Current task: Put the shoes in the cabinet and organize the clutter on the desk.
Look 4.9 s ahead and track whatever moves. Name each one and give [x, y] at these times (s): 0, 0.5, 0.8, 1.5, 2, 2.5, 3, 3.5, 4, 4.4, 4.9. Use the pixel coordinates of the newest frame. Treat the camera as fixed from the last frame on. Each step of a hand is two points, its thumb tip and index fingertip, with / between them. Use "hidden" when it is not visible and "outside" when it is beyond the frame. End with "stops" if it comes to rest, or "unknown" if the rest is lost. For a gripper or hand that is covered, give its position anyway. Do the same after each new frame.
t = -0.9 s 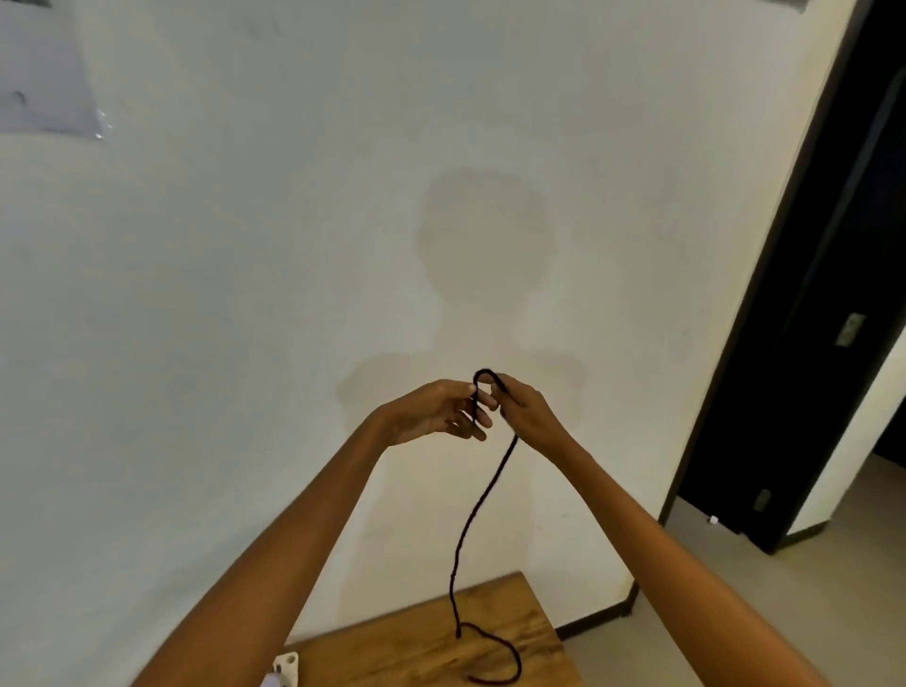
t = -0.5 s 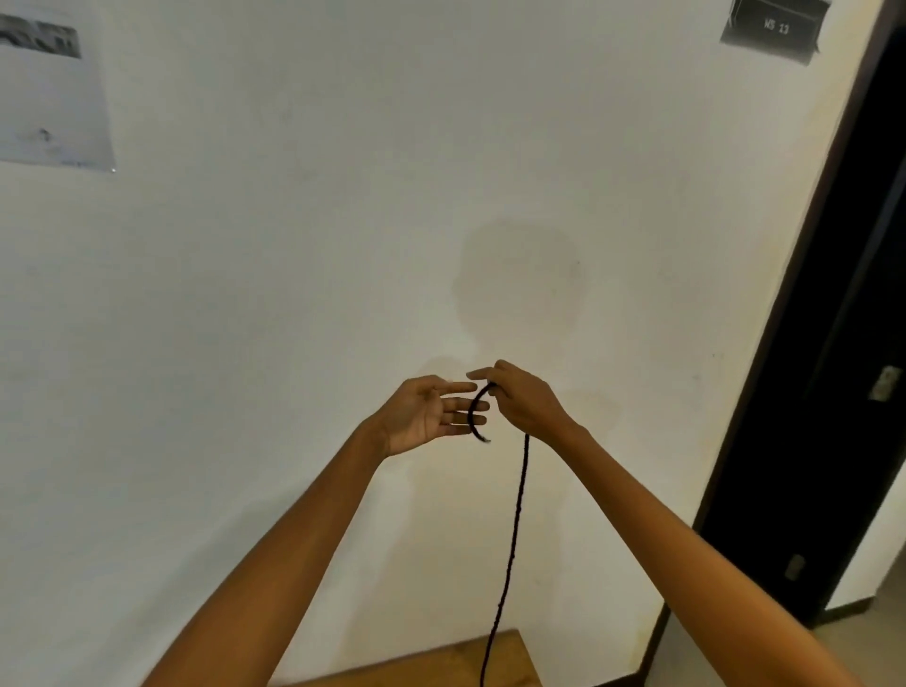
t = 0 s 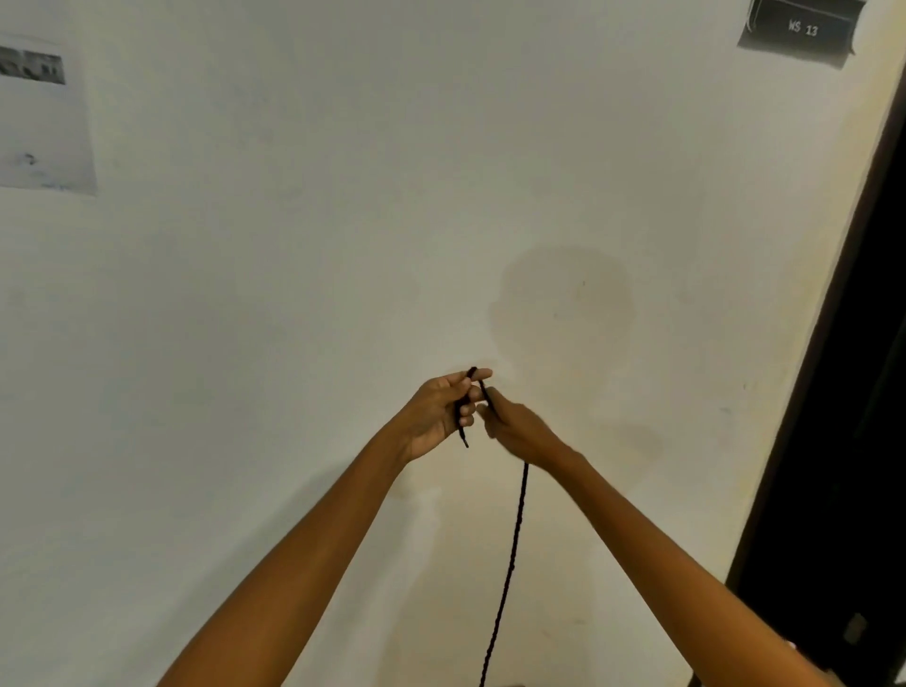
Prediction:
black shoelace: [521, 503] [493, 489] [501, 489] [477, 502] [434, 413] [427, 440] [414, 410] [462, 447] [439, 421] [460, 454] [432, 409]
left hand: [471, 381]/[490, 376] [448, 403]/[466, 388] [443, 397]/[469, 406] [436, 423]/[434, 387] [420, 382]/[456, 383] [415, 400]/[455, 425] [374, 370]/[425, 379] [440, 394]/[488, 427] [415, 384]/[449, 393] [441, 410]/[481, 428] [424, 392]/[435, 384]
right hand: [481, 404]/[479, 403] [444, 406]/[445, 415] [455, 368]/[465, 389] [424, 428]/[433, 445] [457, 424]/[454, 442] [442, 394]/[452, 405] [425, 502]/[424, 499] [471, 376]/[488, 399] [447, 473]/[441, 490] [469, 383]/[487, 399] [455, 466]/[453, 479]

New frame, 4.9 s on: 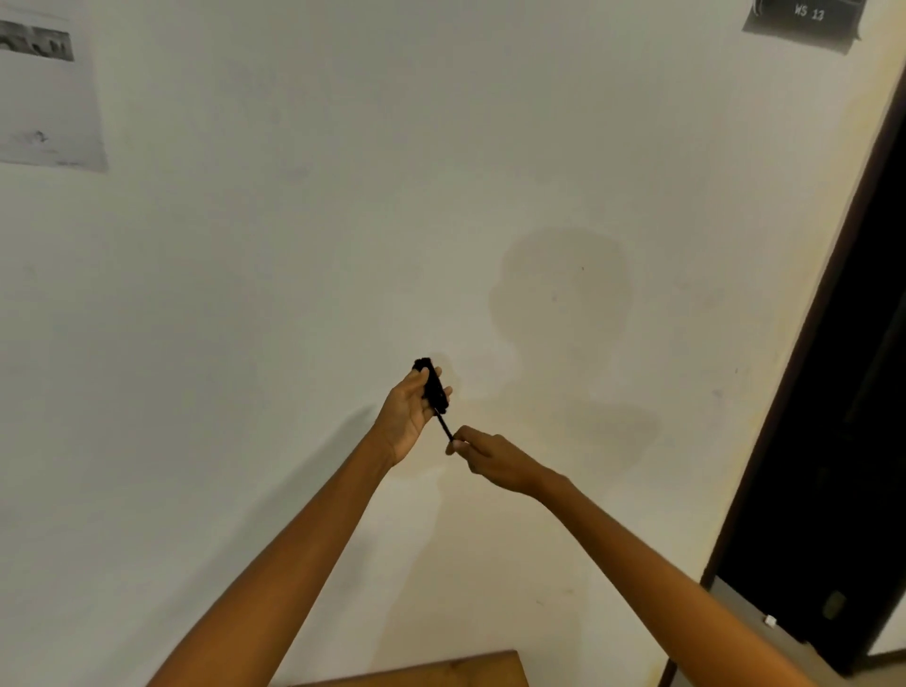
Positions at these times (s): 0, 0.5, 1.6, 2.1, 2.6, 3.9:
black shoelace: [433, 387] [455, 433] [426, 448] [360, 494] outside outside
left hand: [426, 370]/[436, 363] [454, 401]/[482, 411] [428, 421]/[435, 439] [352, 486]/[353, 477] outside outside
right hand: [454, 440]/[452, 453] [456, 385]/[472, 399] [432, 435]/[416, 439] [368, 484]/[352, 479] outside outside

